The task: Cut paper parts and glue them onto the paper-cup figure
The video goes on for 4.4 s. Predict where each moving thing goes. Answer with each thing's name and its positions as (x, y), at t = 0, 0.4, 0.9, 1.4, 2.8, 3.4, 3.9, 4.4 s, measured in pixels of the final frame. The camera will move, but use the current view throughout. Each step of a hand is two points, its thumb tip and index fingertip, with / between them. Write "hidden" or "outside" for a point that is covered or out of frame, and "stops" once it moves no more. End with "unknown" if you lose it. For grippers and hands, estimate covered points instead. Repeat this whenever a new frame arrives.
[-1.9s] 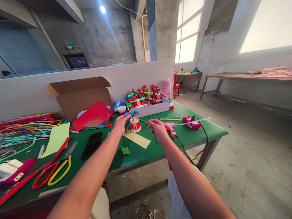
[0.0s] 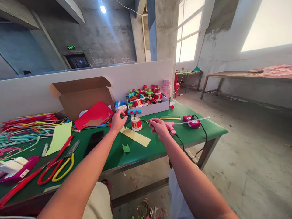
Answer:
small coiled pipe-cleaner piece with red pom-pom: (123, 116) (121, 130) (114, 131) (115, 131) (115, 127) (127, 132) (127, 135) (127, 135)
left hand: (127, 116)/(124, 115) (121, 132)/(121, 135) (117, 133)/(115, 140) (117, 136)/(118, 139) (117, 129)/(118, 126) (126, 135)/(130, 131) (129, 136)/(130, 131) (129, 138)/(131, 132)
right hand: (149, 121)/(149, 121) (150, 120)/(150, 121) (146, 120)/(149, 121) (142, 122)/(144, 122) (131, 133)/(131, 135) (127, 133)/(128, 133) (128, 134)/(128, 135) (128, 135)/(129, 137)

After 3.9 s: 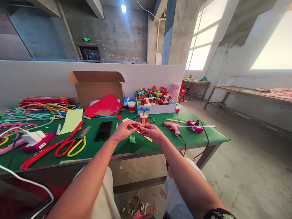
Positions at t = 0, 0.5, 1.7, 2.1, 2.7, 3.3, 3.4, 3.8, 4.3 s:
pink hot glue gun: (174, 127) (174, 127) (175, 127) (175, 118) (157, 120) (154, 119) stops
small coiled pipe-cleaner piece with red pom-pom: (138, 128) (138, 128) (138, 126) (137, 125) (133, 122) stops
left hand: (140, 129)/(140, 125) (140, 130)/(141, 126) (141, 128)/(139, 127) (141, 127)/(139, 126) (135, 121)/(135, 122) (133, 120)/(132, 120) stops
right hand: (140, 126)/(139, 128) (139, 127)/(140, 129) (171, 127)/(175, 132) (173, 121)/(176, 122) (157, 117)/(154, 120) (155, 119)/(151, 122) (155, 119)/(150, 122) (153, 119)/(148, 123) (153, 119)/(149, 124)

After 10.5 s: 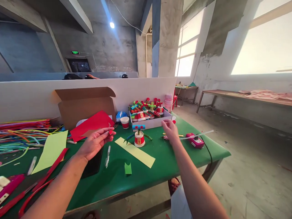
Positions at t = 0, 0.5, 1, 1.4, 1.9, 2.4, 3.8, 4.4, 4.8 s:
small coiled pipe-cleaner piece with red pom-pom: (112, 133) (127, 119) (135, 120) (137, 122) stops
left hand: (111, 132)/(113, 128) (129, 118)/(126, 117) (137, 122)/(137, 120) (138, 124)/(139, 123) (139, 124)/(140, 124) (139, 125)/(140, 124) (139, 125)/(141, 126) (137, 123)/(138, 120) (138, 124)/(141, 121)
right hand: (162, 122)/(162, 124) (144, 121)/(145, 123) (141, 126)/(140, 122) stops

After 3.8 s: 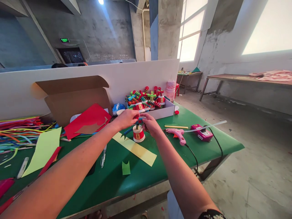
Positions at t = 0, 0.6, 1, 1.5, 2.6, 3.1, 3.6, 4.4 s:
left hand: (137, 119)/(139, 119) (134, 116)/(136, 112) (136, 117)/(139, 114) (133, 120)/(137, 120) (127, 118)/(133, 112) (109, 137)/(113, 135) (111, 142)/(117, 140) (115, 143)/(120, 142)

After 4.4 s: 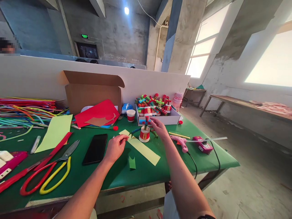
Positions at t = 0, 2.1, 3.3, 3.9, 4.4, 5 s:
red and white paper-cup figure with blue head: (145, 133) (150, 130) (146, 131) (148, 133) stops
small coiled pipe-cleaner piece with red pom-pom: (147, 118) (154, 116) (149, 116) stops
small green paper cutout: (132, 162) (132, 162) (132, 162) (134, 158) (138, 166) (136, 163)
left hand: (125, 138)/(129, 138) (124, 141)/(128, 141) (122, 142)/(126, 142) (129, 157)/(137, 158) (135, 160)/(141, 159) (138, 159)/(135, 160)
right hand: (150, 121)/(148, 118) (146, 132)/(150, 126) (145, 133)/(150, 123) (141, 156)/(142, 157) (139, 159)/(141, 157) (135, 158)/(139, 159)

